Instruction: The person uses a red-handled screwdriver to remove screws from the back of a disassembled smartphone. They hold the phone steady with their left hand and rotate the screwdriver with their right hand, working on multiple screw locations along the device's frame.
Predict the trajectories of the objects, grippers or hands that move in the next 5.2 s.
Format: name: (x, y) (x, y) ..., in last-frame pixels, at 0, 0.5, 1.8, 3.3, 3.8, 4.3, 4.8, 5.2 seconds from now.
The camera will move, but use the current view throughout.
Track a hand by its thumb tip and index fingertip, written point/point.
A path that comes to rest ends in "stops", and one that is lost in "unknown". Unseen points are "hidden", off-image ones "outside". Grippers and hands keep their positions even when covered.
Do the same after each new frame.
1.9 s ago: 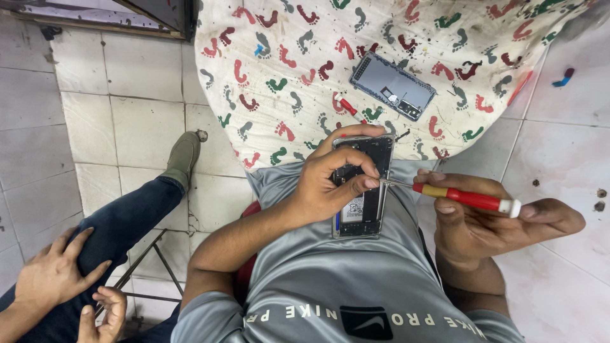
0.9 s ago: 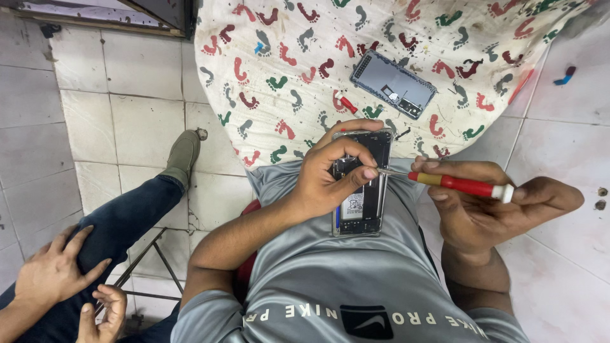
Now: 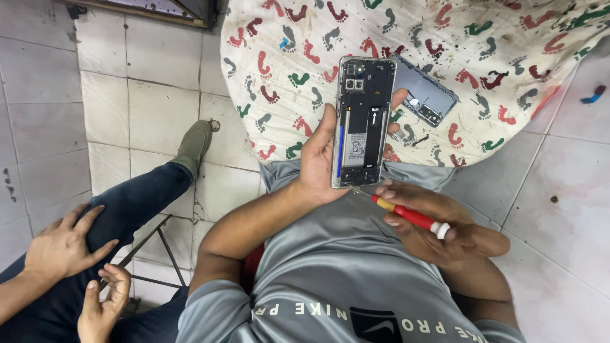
red and yellow screwdriver with white cap: (403, 212) (401, 200) (391, 194) (389, 199) (414, 181) (420, 184) (416, 179) (417, 180)
right hand: (406, 220)/(397, 200) (398, 210)/(409, 193) (382, 200)/(419, 196) (377, 202)/(423, 206) (405, 188)/(453, 173) (419, 191)/(468, 188) (415, 188)/(462, 170) (419, 185)/(467, 183)

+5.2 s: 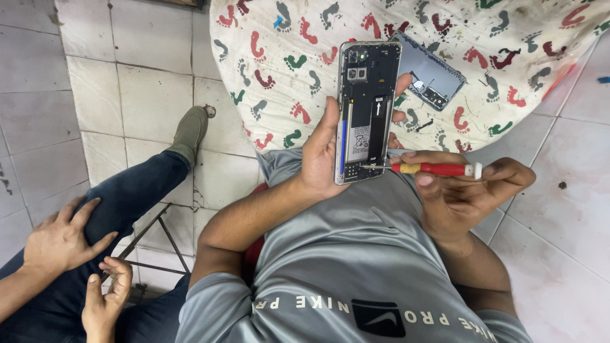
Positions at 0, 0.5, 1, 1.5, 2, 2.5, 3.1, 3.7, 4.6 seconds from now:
opened smartphone with exposed internals: (368, 112) (368, 112) (367, 113) (368, 114) (367, 112) (387, 141) (380, 136) (355, 102) (352, 100)
red and yellow screwdriver with white cap: (423, 169) (421, 165) (421, 162) (421, 165) (422, 163) (477, 166) (473, 182) (452, 190) (431, 187)
left hand: (325, 95)/(385, 79) (326, 97)/(388, 82) (325, 98)/(385, 80) (326, 98)/(386, 83) (326, 97)/(386, 82) (389, 168)/(396, 129) (390, 164)/(387, 156) (316, 163)/(347, 79) (311, 160)/(345, 81)
right hand: (425, 174)/(477, 172) (426, 167)/(476, 165) (427, 165)/(478, 165) (424, 165)/(475, 165) (426, 165)/(476, 164) (485, 166)/(554, 156) (466, 184)/(551, 185) (438, 189)/(460, 177) (418, 190)/(439, 176)

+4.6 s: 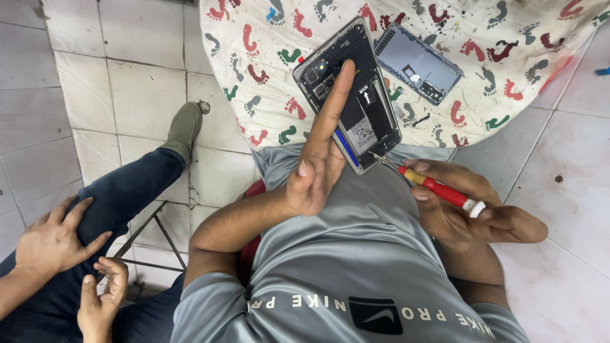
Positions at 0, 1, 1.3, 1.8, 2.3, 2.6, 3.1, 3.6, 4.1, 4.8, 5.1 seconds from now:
opened smartphone with exposed internals: (347, 96) (341, 92) (340, 93) (340, 89) (343, 89) (350, 99) (377, 132) (374, 130) (369, 125) (352, 108) (347, 102)
red and yellow screwdriver with white cap: (430, 184) (403, 178) (409, 175) (409, 171) (407, 173) (430, 168) (477, 171) (472, 197) (455, 198) (472, 183) (469, 174)
left hand: (305, 162)/(340, 76) (286, 146)/(327, 64) (283, 141)/(327, 59) (284, 139)/(327, 59) (287, 135)/(329, 59) (352, 146)/(353, 70) (395, 179)/(397, 164) (382, 153)/(386, 152) (385, 149)/(387, 145) (317, 166)/(353, 85) (298, 160)/(344, 80)
right hand: (417, 186)/(439, 173) (392, 174)/(448, 181) (385, 176)/(445, 178) (386, 174)/(452, 182) (380, 172)/(412, 169) (422, 167)/(483, 170) (468, 172)/(546, 173) (463, 196)/(477, 178) (443, 189)/(453, 176) (461, 178)/(497, 170) (462, 169)/(520, 201)

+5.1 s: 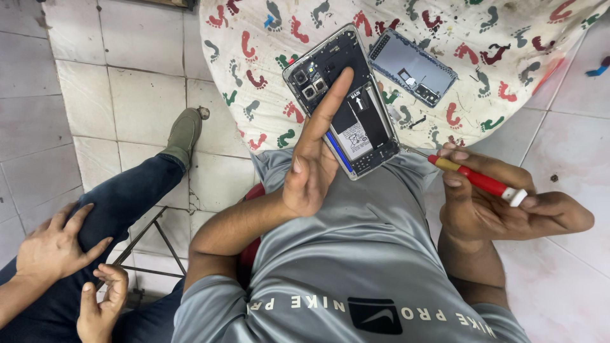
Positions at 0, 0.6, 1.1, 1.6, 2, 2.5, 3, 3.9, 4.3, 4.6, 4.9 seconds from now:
opened smartphone with exposed internals: (342, 103) (343, 102) (344, 103) (345, 103) (337, 100) (341, 101) (361, 119) (377, 136) (374, 133) (372, 131) (368, 121)
red and yellow screwdriver with white cap: (464, 171) (437, 168) (428, 169) (429, 173) (429, 170) (472, 167) (459, 171) (466, 196) (469, 197) (464, 186) (469, 171)
left hand: (295, 159)/(340, 82) (288, 161)/(341, 76) (281, 146)/(344, 77) (282, 144)/(344, 76) (272, 141)/(336, 75) (336, 136)/(352, 87) (386, 166)/(383, 156) (377, 165)/(377, 160) (378, 168)/(377, 159) (383, 165)/(378, 157) (340, 162)/(378, 100)
right hand: (457, 167)/(514, 197) (422, 165)/(485, 182) (410, 164)/(476, 183) (411, 168)/(477, 186) (405, 170)/(474, 193) (457, 169)/(563, 175) (445, 176)/(530, 163) (463, 192)/(531, 198) (463, 187)/(524, 194) (454, 182)/(543, 180) (458, 168)/(547, 162)

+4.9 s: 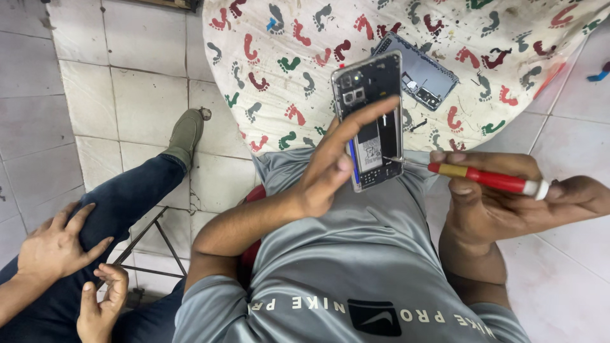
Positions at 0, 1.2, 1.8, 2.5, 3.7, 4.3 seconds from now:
opened smartphone with exposed internals: (371, 122) (338, 97) (340, 98) (342, 100) (359, 119) (376, 140)
red and yellow screwdriver with white cap: (468, 173) (397, 190) (400, 181) (395, 193) (419, 186) (459, 178)
left hand: (343, 162)/(380, 103) (283, 125)/(331, 69) (284, 120)/(333, 71) (286, 118)/(335, 71) (360, 141)/(369, 96) (381, 177)/(385, 167)
right hand: (457, 170)/(544, 164) (392, 191)/(446, 196) (386, 189)/(446, 191) (378, 192)/(421, 189) (415, 186)/(479, 185) (448, 183)/(519, 177)

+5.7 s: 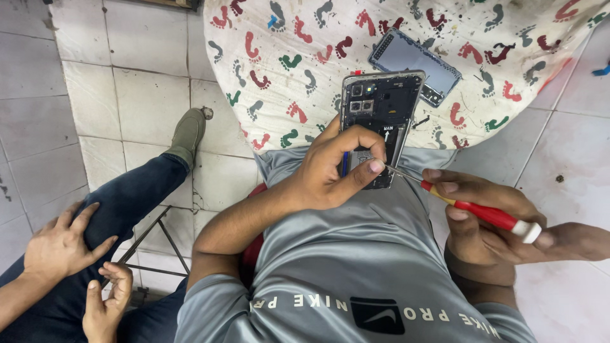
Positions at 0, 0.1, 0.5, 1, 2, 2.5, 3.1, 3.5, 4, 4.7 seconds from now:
opened smartphone with exposed internals: (376, 131) (379, 131) (373, 122) (343, 94) (341, 95) (340, 92) (367, 124) (377, 131) (380, 137) (370, 128)
red and yellow screwdriver with white cap: (462, 204) (464, 205) (459, 174) (436, 184) (406, 186) (402, 179) (460, 171) (463, 176) (465, 206) (456, 191)
left hand: (381, 167)/(379, 158) (381, 167)/(378, 157) (376, 173)/(383, 122) (292, 145)/(333, 67) (288, 134)/(331, 66) (292, 128)/(334, 62) (376, 164)/(382, 131) (388, 171)/(391, 156) (382, 162)/(382, 159) (377, 154)/(378, 151)
right hand: (457, 207)/(450, 200) (454, 200)/(447, 195) (448, 175)/(494, 173) (420, 179)/(456, 180) (392, 189)/(431, 190) (389, 175)/(429, 180) (452, 166)/(519, 172) (449, 164)/(516, 179) (452, 197)/(456, 185) (440, 193)/(457, 170)

